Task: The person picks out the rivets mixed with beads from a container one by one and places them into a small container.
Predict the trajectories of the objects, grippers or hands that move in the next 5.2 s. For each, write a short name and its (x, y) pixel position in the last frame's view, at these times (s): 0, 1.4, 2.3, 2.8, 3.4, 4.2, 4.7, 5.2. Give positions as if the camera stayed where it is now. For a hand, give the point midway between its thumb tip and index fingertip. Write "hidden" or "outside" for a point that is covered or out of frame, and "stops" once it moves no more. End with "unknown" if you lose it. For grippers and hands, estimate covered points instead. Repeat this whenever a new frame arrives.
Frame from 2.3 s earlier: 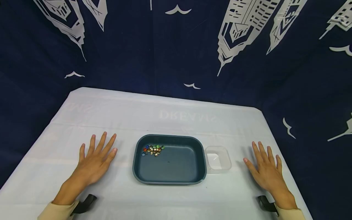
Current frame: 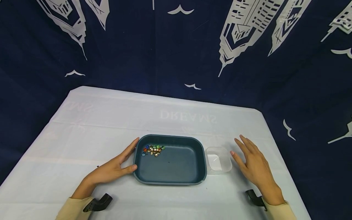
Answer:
right hand: (237, 146) (223, 141) (203, 145) (193, 150) (181, 153) (162, 156) (159, 156) (158, 156)

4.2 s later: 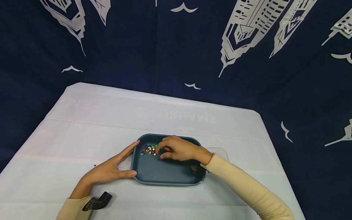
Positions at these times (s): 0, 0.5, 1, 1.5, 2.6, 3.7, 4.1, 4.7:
small metal rivet: (155, 155) (156, 155) (155, 155) (156, 154) (157, 155) (161, 152) (165, 150) (183, 146)
right hand: (162, 156) (158, 156) (158, 156) (157, 156) (158, 157) (162, 154) (167, 153) (184, 149)

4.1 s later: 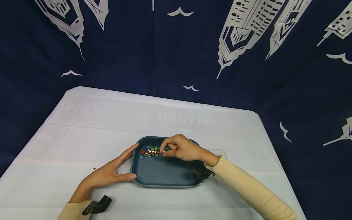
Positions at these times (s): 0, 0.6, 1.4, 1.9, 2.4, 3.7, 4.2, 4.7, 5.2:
small metal rivet: (164, 152) (182, 147) (202, 146) (210, 149) (214, 151) (218, 163) stops
right hand: (166, 155) (183, 150) (204, 149) (212, 151) (216, 152) (217, 152) (212, 150) (209, 150) (208, 149)

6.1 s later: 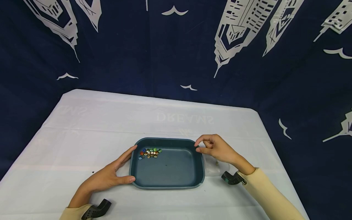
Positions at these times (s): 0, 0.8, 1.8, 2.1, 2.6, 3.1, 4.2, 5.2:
right hand: (199, 149) (187, 151) (168, 155) (164, 156) (157, 157) (155, 157) (155, 158) (154, 161)

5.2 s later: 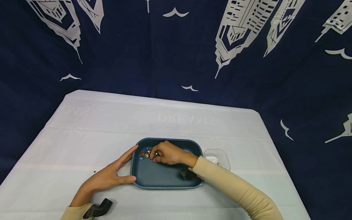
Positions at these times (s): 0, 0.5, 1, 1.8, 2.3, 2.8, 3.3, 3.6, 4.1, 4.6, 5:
small metal rivet: (152, 159) (152, 160) (154, 158) (159, 155) (166, 152) (177, 150) (184, 150) (188, 151) (193, 152) (201, 152) (206, 152)
right hand: (155, 161) (155, 160) (157, 159) (163, 155) (170, 152) (180, 151) (188, 151) (192, 152) (198, 153) (205, 153) (209, 154)

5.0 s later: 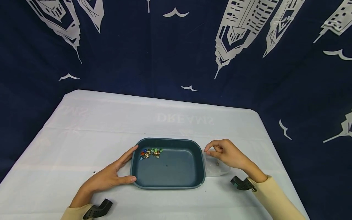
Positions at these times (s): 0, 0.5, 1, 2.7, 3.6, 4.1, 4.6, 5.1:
small metal rivet: (206, 152) (210, 153) (216, 163) stops
right hand: (209, 153) (215, 154) (214, 154) (184, 150) (163, 152) (154, 157) (151, 156) (150, 157)

